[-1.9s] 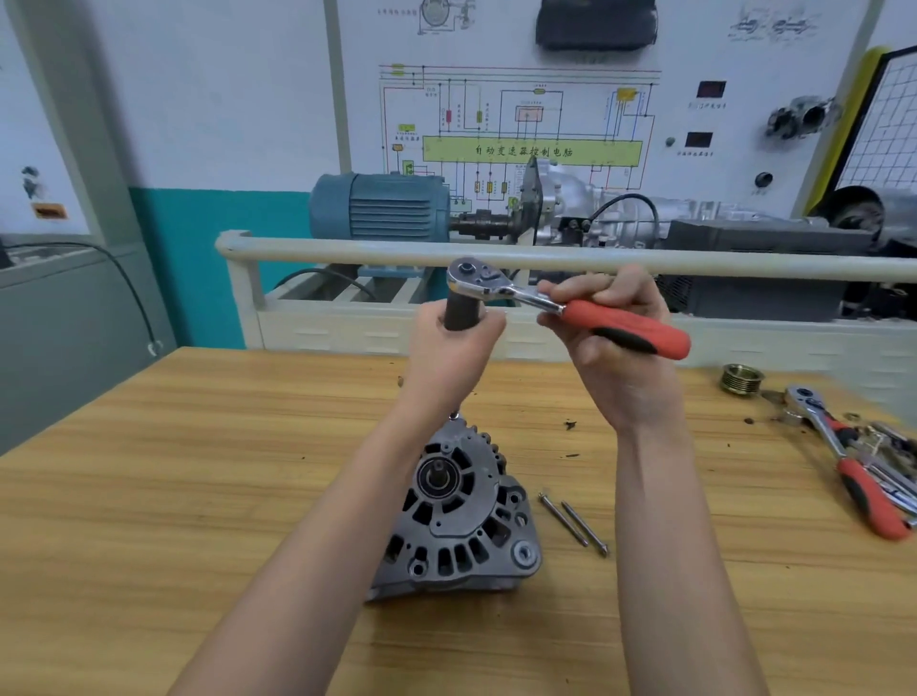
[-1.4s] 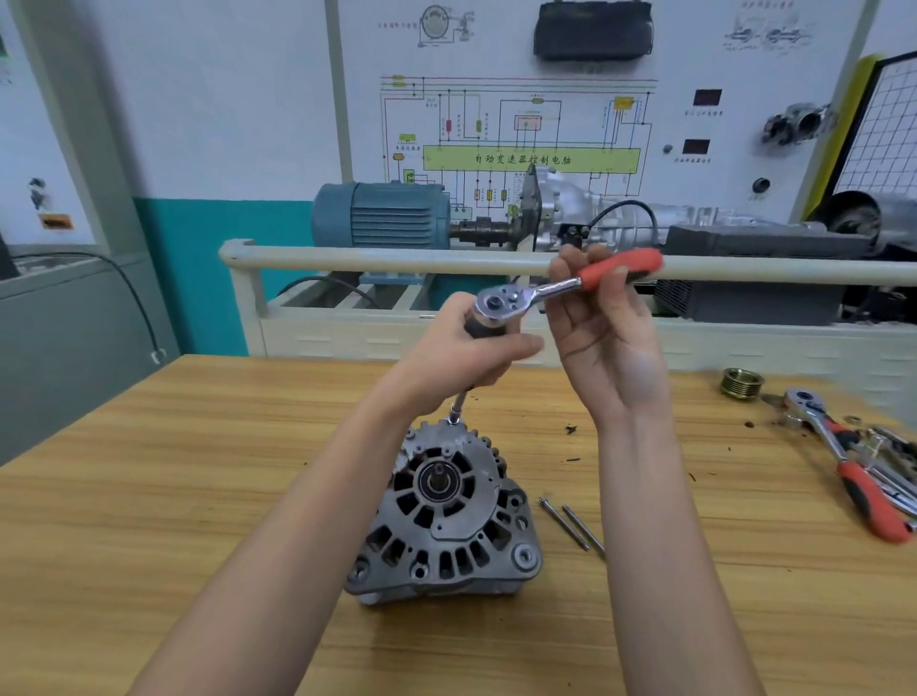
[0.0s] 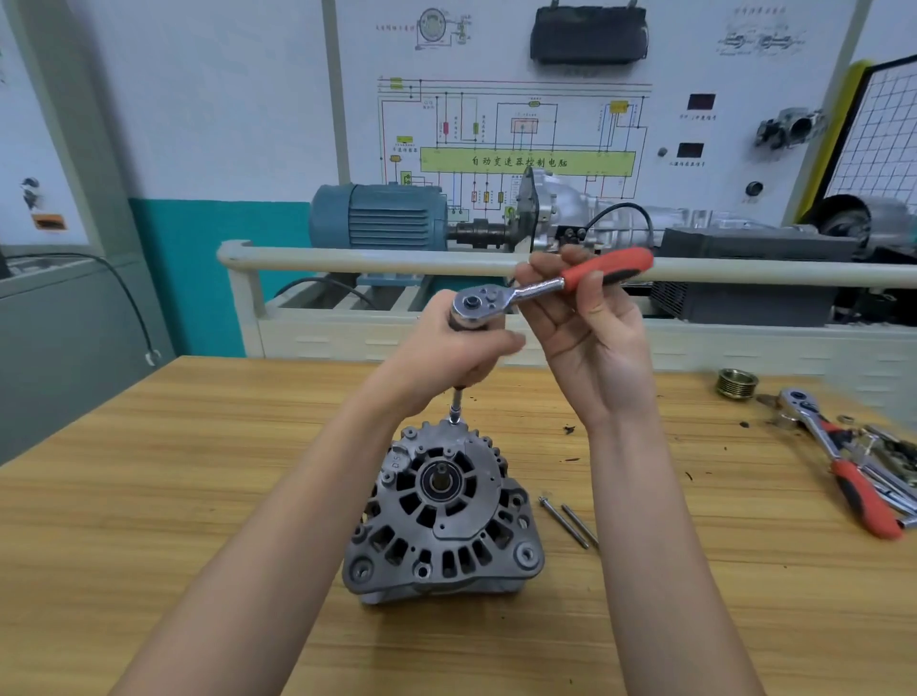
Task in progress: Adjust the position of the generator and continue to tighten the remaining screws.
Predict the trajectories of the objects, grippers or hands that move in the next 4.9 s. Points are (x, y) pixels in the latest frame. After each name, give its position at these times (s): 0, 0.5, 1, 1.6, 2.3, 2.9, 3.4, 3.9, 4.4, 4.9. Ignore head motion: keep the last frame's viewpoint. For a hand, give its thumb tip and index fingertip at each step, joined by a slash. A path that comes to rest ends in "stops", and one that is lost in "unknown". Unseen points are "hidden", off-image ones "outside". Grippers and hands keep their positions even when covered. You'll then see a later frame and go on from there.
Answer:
red-handled ratchet wrench with socket extension: (546, 287) (544, 292) (549, 291) (545, 303) (558, 301) (550, 300) (542, 306) (562, 287) (554, 299) (551, 291)
left hand: (520, 341)/(482, 353) (537, 367)/(502, 387) (512, 320)/(487, 336) (500, 308)/(488, 318) (516, 332)/(493, 346) (507, 322)/(488, 338) (490, 307)/(479, 319) (527, 341)/(497, 355) (547, 378)/(502, 392) (517, 350)/(486, 365)
right hand: (581, 269)/(551, 249) (575, 267)/(535, 251) (582, 284)/(560, 254) (570, 310)/(553, 271) (592, 297)/(567, 263) (577, 296)/(552, 265) (559, 324)/(543, 284) (594, 272)/(568, 246) (577, 268)/(530, 242) (578, 276)/(540, 241)

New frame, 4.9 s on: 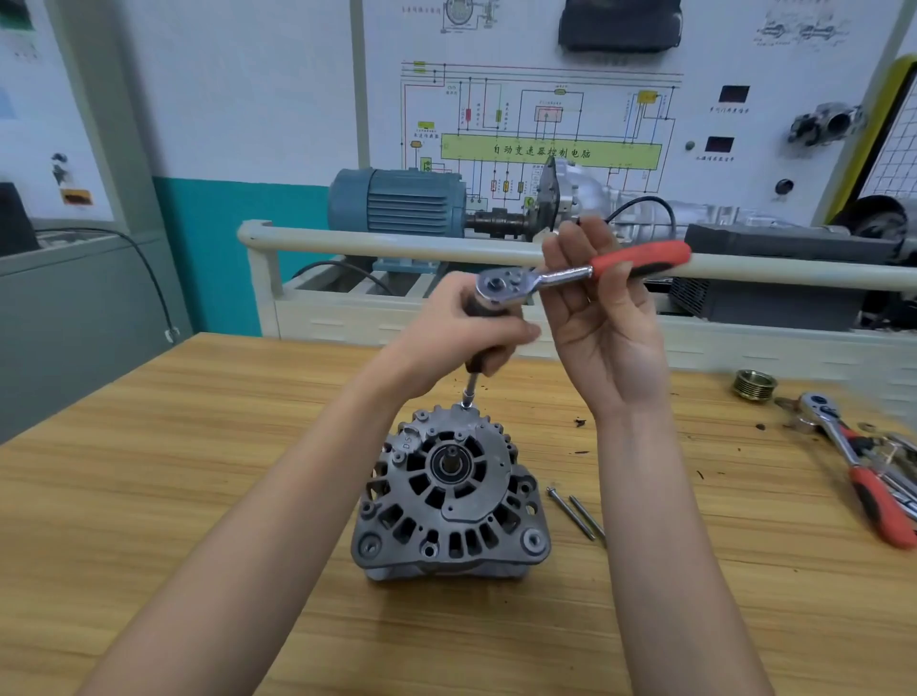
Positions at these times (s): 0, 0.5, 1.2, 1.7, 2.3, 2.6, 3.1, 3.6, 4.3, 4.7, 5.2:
red-handled ratchet wrench with socket extension: (572, 276) (567, 287) (564, 284) (568, 285) (573, 279) (570, 272) (568, 273) (575, 268) (569, 271) (557, 303) (577, 272)
left hand: (533, 336)/(502, 349) (517, 303)/(496, 312) (512, 305)/(496, 315) (508, 303)/(496, 312) (523, 317)/(498, 325) (539, 338)/(509, 341) (526, 316)/(494, 327) (529, 316)/(499, 324) (524, 314)/(497, 326) (512, 294)/(494, 305) (532, 323)/(502, 330)
right hand: (601, 260)/(564, 224) (587, 293)/(591, 253) (581, 289)/(578, 240) (587, 297)/(593, 260) (598, 282)/(593, 254) (590, 265)/(569, 238) (587, 272)/(577, 246) (591, 271)/(579, 245) (584, 272)/(576, 245) (563, 323)/(562, 282) (596, 267)/(585, 247)

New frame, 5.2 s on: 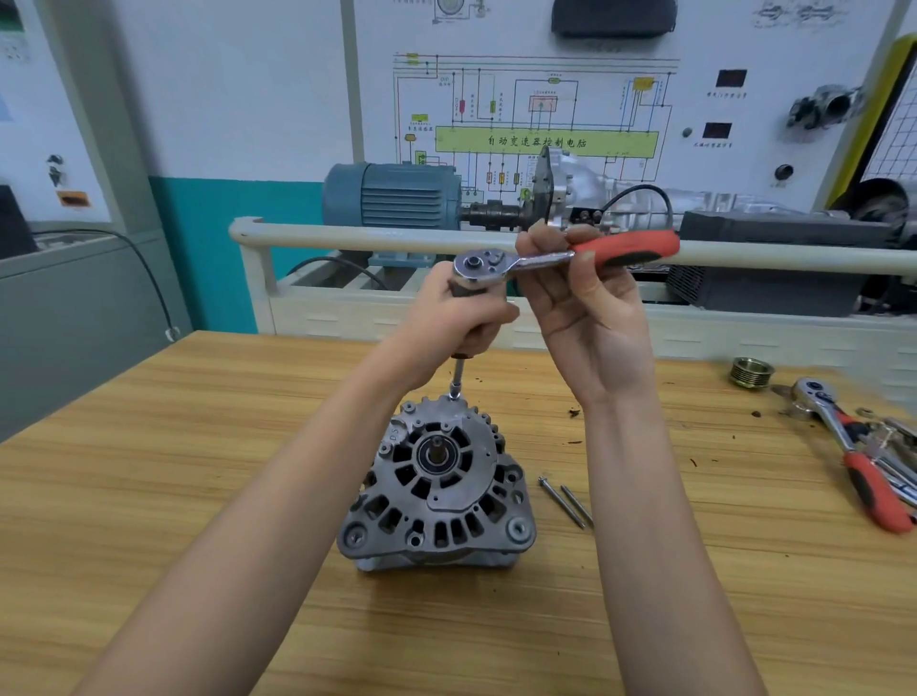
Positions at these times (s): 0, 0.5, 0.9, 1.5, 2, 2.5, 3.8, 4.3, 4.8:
red-handled ratchet wrench with socket extension: (553, 258) (548, 260) (539, 276) (529, 273) (548, 263) (538, 254) (540, 255) (536, 256) (535, 271)
left hand: (512, 312)/(480, 319) (527, 331)/(497, 341) (493, 288)/(470, 303) (488, 287)/(468, 296) (504, 306)/(475, 312) (506, 317)/(469, 320) (519, 330)/(479, 336) (515, 326)/(481, 330) (495, 283)/(481, 296)
right hand: (570, 252)/(559, 232) (568, 248)/(536, 227) (541, 293)/(539, 256) (531, 287)/(530, 254) (555, 257)/(546, 237) (554, 251)/(530, 229) (555, 247)/(524, 228) (547, 251)/(518, 233) (526, 279)/(518, 246)

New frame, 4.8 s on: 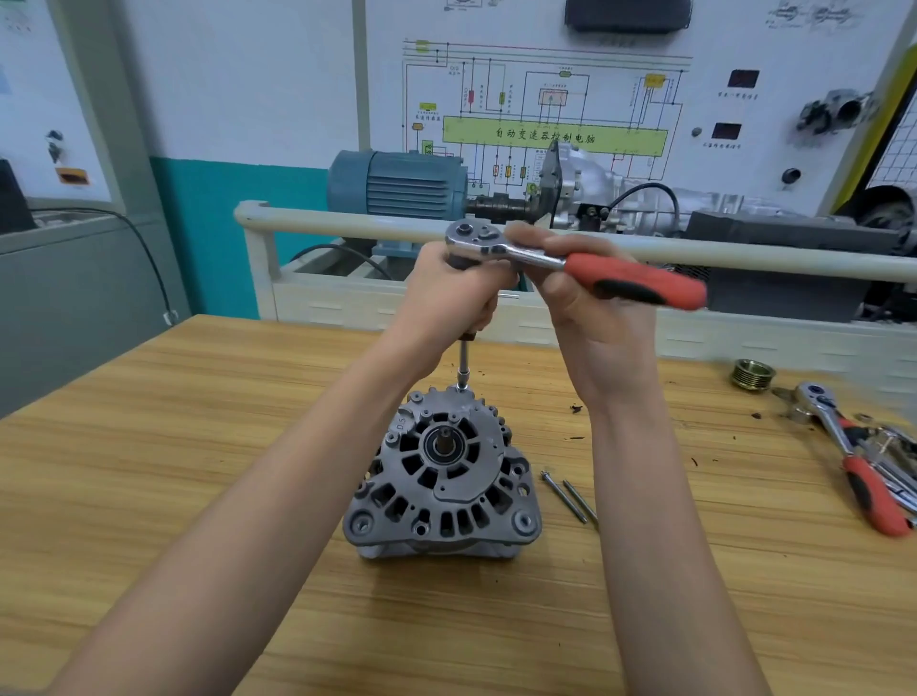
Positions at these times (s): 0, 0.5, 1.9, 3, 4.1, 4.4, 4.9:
red-handled ratchet wrench with socket extension: (555, 263) (553, 264) (565, 245) (564, 240) (573, 259) (559, 249) (557, 264)
left hand: (510, 275)/(496, 287) (507, 280)/(496, 286) (522, 294)/(493, 305) (521, 289)/(497, 303) (520, 281)/(497, 296) (527, 311)/(494, 319) (499, 276)/(485, 289)
right hand: (549, 269)/(541, 236) (552, 265)/(546, 242) (608, 230)/(581, 211) (602, 231)/(571, 208) (604, 270)/(591, 234) (592, 236)/(566, 221) (571, 284)/(574, 244)

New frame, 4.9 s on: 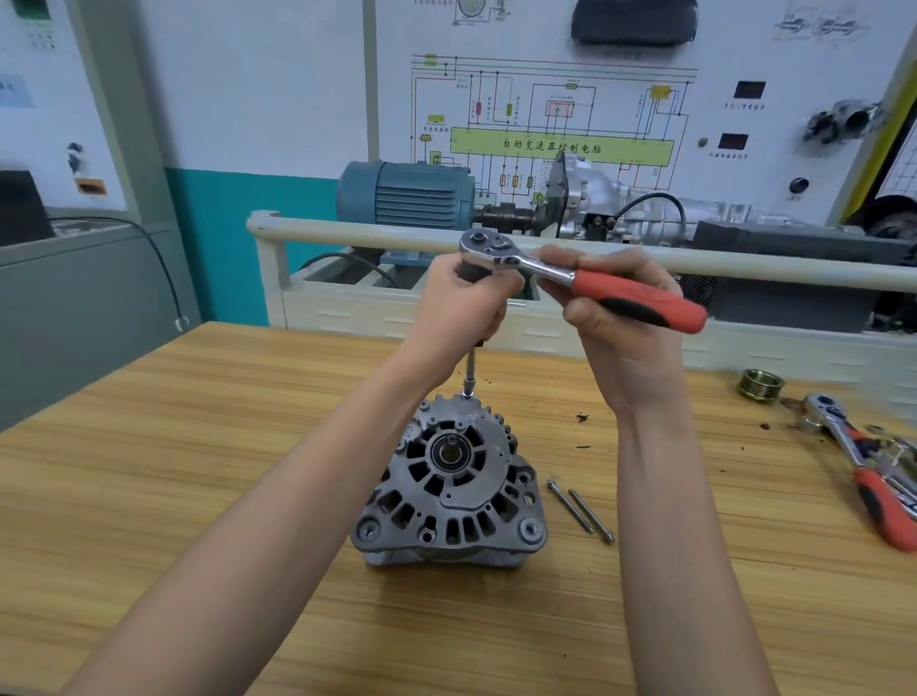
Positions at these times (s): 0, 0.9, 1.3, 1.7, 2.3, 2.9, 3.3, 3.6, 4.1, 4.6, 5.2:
red-handled ratchet wrench with socket extension: (563, 276) (563, 258) (551, 276) (568, 260) (558, 258) (552, 252) (556, 269) (567, 254) (548, 270) (558, 265) (570, 257)
left hand: (505, 287)/(492, 300) (543, 335)/(505, 334) (500, 290)/(489, 298) (532, 321)/(496, 331) (540, 328)/(495, 333) (522, 311)/(495, 327) (503, 288)/(487, 300) (533, 313)/(504, 324) (501, 288)/(483, 298) (514, 292)/(490, 304) (520, 300)/(490, 315)
right hand: (576, 295)/(580, 256) (588, 252)/(564, 230) (560, 297)/(565, 254) (593, 251)/(569, 230) (580, 255)/(558, 234) (573, 247)/(546, 231) (564, 277)/(565, 245) (591, 248)/(563, 234) (550, 285)/(556, 248) (566, 272)/(560, 244) (580, 256)/(571, 235)

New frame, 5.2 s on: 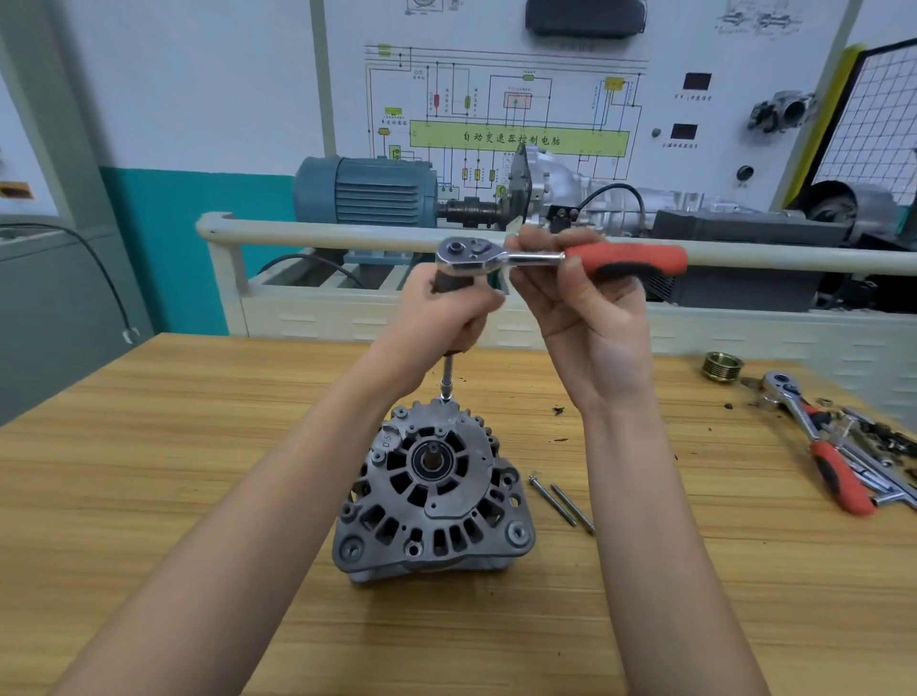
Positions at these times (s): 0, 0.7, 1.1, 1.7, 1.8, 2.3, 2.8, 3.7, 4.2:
red-handled ratchet wrench with socket extension: (546, 258) (550, 264) (543, 260) (548, 259) (543, 260) (524, 272) (526, 270) (521, 268) (543, 257)
left hand: (496, 302)/(467, 320) (496, 290)/(477, 304) (533, 341)/(487, 349) (506, 308)/(478, 321) (526, 340)/(487, 348) (483, 288)/(462, 306) (482, 285)/(460, 301) (469, 274)/(461, 284) (491, 288)/(476, 302)
right hand: (557, 258)/(547, 236) (558, 264)/(555, 243) (561, 251)/(538, 227) (561, 258)/(549, 233) (562, 252)/(539, 235) (523, 283)/(531, 252) (527, 279)/(524, 245) (536, 292)/(545, 249) (570, 265)/(568, 237)

